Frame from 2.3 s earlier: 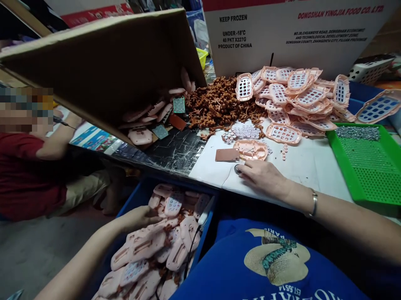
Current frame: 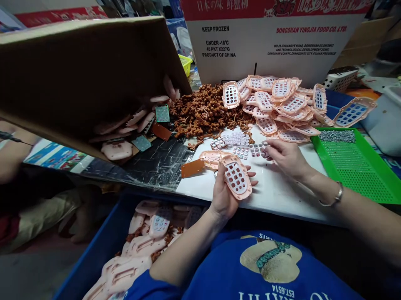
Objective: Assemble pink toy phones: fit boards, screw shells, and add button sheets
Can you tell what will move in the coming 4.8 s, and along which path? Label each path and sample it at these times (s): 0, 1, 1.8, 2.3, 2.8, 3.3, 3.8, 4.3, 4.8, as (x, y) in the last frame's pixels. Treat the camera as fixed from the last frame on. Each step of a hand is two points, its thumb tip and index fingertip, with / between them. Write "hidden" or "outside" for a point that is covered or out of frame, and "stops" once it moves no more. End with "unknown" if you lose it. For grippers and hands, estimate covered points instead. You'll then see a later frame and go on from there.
pink phone front shell: (236, 177) (266, 183) (264, 186) (255, 180) (254, 179) (257, 177) (258, 175) (261, 177) (258, 174)
white button sheet: (258, 151) (263, 178) (261, 184) (254, 178) (252, 177) (255, 174) (256, 172) (259, 175) (257, 172)
left hand: (225, 161)/(244, 163) (250, 164)/(271, 163) (245, 168)/(272, 167) (234, 162)/(265, 166) (234, 162)/(262, 164) (236, 160)/(264, 161) (237, 159)/(264, 158) (241, 160)/(271, 163) (237, 163)/(266, 161)
right hand: (265, 148)/(260, 149) (266, 167)/(262, 160) (267, 197)/(256, 187) (280, 160)/(275, 161) (280, 169)/(279, 170) (279, 174)/(279, 175) (281, 177)/(275, 176) (274, 180)/(273, 179) (270, 186)/(263, 183)

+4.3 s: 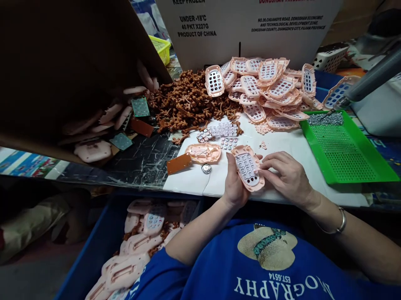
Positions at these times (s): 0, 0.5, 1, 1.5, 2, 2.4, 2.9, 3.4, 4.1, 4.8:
pink phone front shell: (248, 168) (243, 165) (242, 165) (242, 166) (248, 168) (251, 169) (293, 150) (289, 157) stops
white button sheet: (247, 166) (243, 163) (242, 164) (242, 164) (246, 166) (249, 167) (293, 149) hidden hidden hidden
left hand: (228, 152)/(258, 153) (222, 156)/(252, 151) (219, 156)/(253, 151) (220, 155)/(255, 154) (226, 154)/(260, 156) (229, 155)/(264, 159) (253, 140)/(254, 136) (260, 121)/(261, 119) (254, 96)/(252, 100) (254, 105)/(254, 108)
right hand: (261, 170)/(260, 169) (257, 176)/(250, 174) (257, 177)/(252, 175) (255, 192)/(248, 183) (264, 193)/(252, 188) (265, 194)/(254, 190) (296, 168)/(291, 164) (282, 135)/(279, 138) (251, 131)/(257, 119) (258, 139)/(263, 128)

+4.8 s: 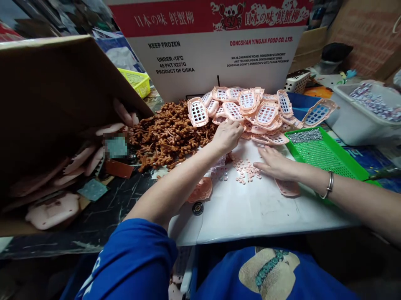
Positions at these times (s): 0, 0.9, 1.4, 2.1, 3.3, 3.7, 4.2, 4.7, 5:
pink phone front shell: (197, 112) (197, 112) (197, 112) (202, 109) (275, 210) (254, 216) (256, 224) (245, 222) (244, 219)
white button sheet: hidden (219, 156) (224, 147) (246, 151) hidden (258, 254) (254, 221) (243, 218) (242, 216)
left hand: (241, 132)/(241, 133) (191, 159)/(192, 160) (189, 145)/(191, 144) (212, 117)/(192, 93) (232, 213)/(261, 187) (232, 199)/(257, 193) (231, 197)/(257, 195) (216, 198)/(246, 200) (215, 196)/(244, 197)
right hand: (250, 166)/(253, 151) (219, 162)/(220, 154) (220, 140)/(222, 148) (247, 146)/(249, 146) unknown

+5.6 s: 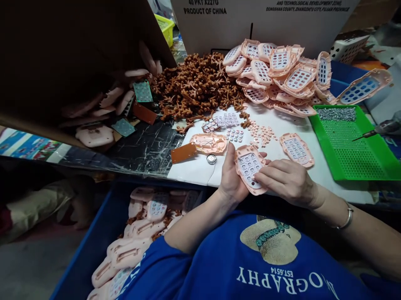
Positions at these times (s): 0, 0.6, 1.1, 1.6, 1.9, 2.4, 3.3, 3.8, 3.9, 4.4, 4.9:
pink phone front shell: (251, 169) (258, 171) (265, 169) (299, 144) (299, 144) (297, 146) stops
white button sheet: (250, 167) (257, 169) (263, 167) (298, 142) stops
bunch of pink front shells: hidden hidden hidden hidden hidden (287, 72) (234, 84) (241, 66) (234, 77) (227, 113) (236, 116)
left hand: (230, 146)/(259, 151) (239, 146)/(268, 155) (246, 142)/(274, 150) (266, 127)/(282, 133) (261, 106)/(268, 110) (246, 85)/(251, 85) (235, 60)/(240, 69) unknown
right hand: (263, 183)/(257, 177) (273, 191)/(264, 190) (281, 192)/(272, 189) (312, 157)/(303, 155) (302, 138)/(298, 134) (275, 65)/(275, 71) (281, 64)/(280, 70) (237, 46)/(246, 59) (232, 38)/(242, 59) (247, 74)/(257, 60) (244, 34)/(255, 47)

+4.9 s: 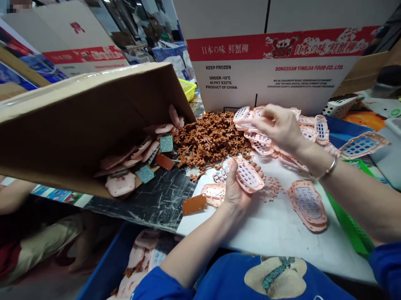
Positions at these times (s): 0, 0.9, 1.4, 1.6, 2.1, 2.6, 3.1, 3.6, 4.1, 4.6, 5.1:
bunch of pink front shells: (247, 176) (244, 183) (248, 192) (244, 209) (234, 217) (230, 226) (234, 225) (248, 227) (255, 237) (256, 251) (251, 259)
pink phone front shell: hidden hidden hidden hidden (239, 213) (232, 213) (237, 210) (251, 212) (260, 226) (259, 236) (253, 240)
pink phone front shell: hidden (303, 138) (270, 157) (273, 180) stops
white button sheet: hidden hidden hidden hidden (234, 171) (235, 171) (241, 161) (251, 182) (258, 223) (258, 239) (251, 236)
left hand: (234, 159)/(247, 160) (232, 170)/(245, 165) (233, 180)/(253, 175) (227, 196)/(255, 187) (226, 213)/(244, 201) (215, 212)/(236, 192) (220, 208)/(238, 193) (236, 208)/(250, 193) (254, 235)/(255, 201) (242, 234)/(255, 211) (234, 245)/(252, 211)
right hand: (254, 121)/(263, 127) (290, 147)/(299, 150) (281, 180)/(282, 183) (267, 223)/(258, 229) (247, 240)/(254, 243) (241, 176)/(241, 172) (242, 162)/(247, 168) (253, 180)/(253, 184) (259, 215)/(261, 215) (265, 250)/(252, 237) (282, 248)/(267, 240)

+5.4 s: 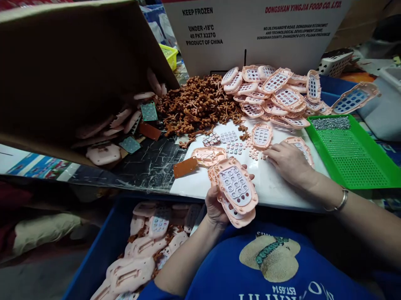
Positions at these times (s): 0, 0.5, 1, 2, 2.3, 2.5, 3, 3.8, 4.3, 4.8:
bunch of pink front shells: (234, 200) (234, 198) (242, 194) (255, 192) (258, 181) (248, 181) (231, 180) (226, 181) (237, 180) (236, 179)
pink phone front shell: (237, 185) (238, 183) (246, 182) (267, 180) (310, 147) (307, 151) (302, 151) stops
white button sheet: (236, 182) (237, 180) (244, 179) (261, 177) (307, 145) (306, 150) (302, 150) stops
white button sheet: (234, 148) (234, 148) (234, 148) (234, 148) (234, 148) (234, 148) (234, 148) (233, 146) (235, 180) (239, 179)
left hand: (218, 186)/(237, 164) (221, 183)/(239, 162) (230, 181)/(244, 160) (246, 175)/(259, 161) (247, 164)/(259, 159) (234, 162)/(250, 158) (214, 170)/(234, 159) (209, 173)/(227, 158) (227, 181)/(233, 159) (239, 190)/(241, 157)
right hand: (269, 155)/(265, 157) (271, 164)/(268, 166) (270, 172)/(266, 169) (281, 210)/(271, 204) (309, 174)/(304, 171) (311, 169)/(308, 166) (264, 156)/(263, 157) (235, 151)/(235, 142) (245, 173)/(237, 164) (248, 196)/(240, 184)

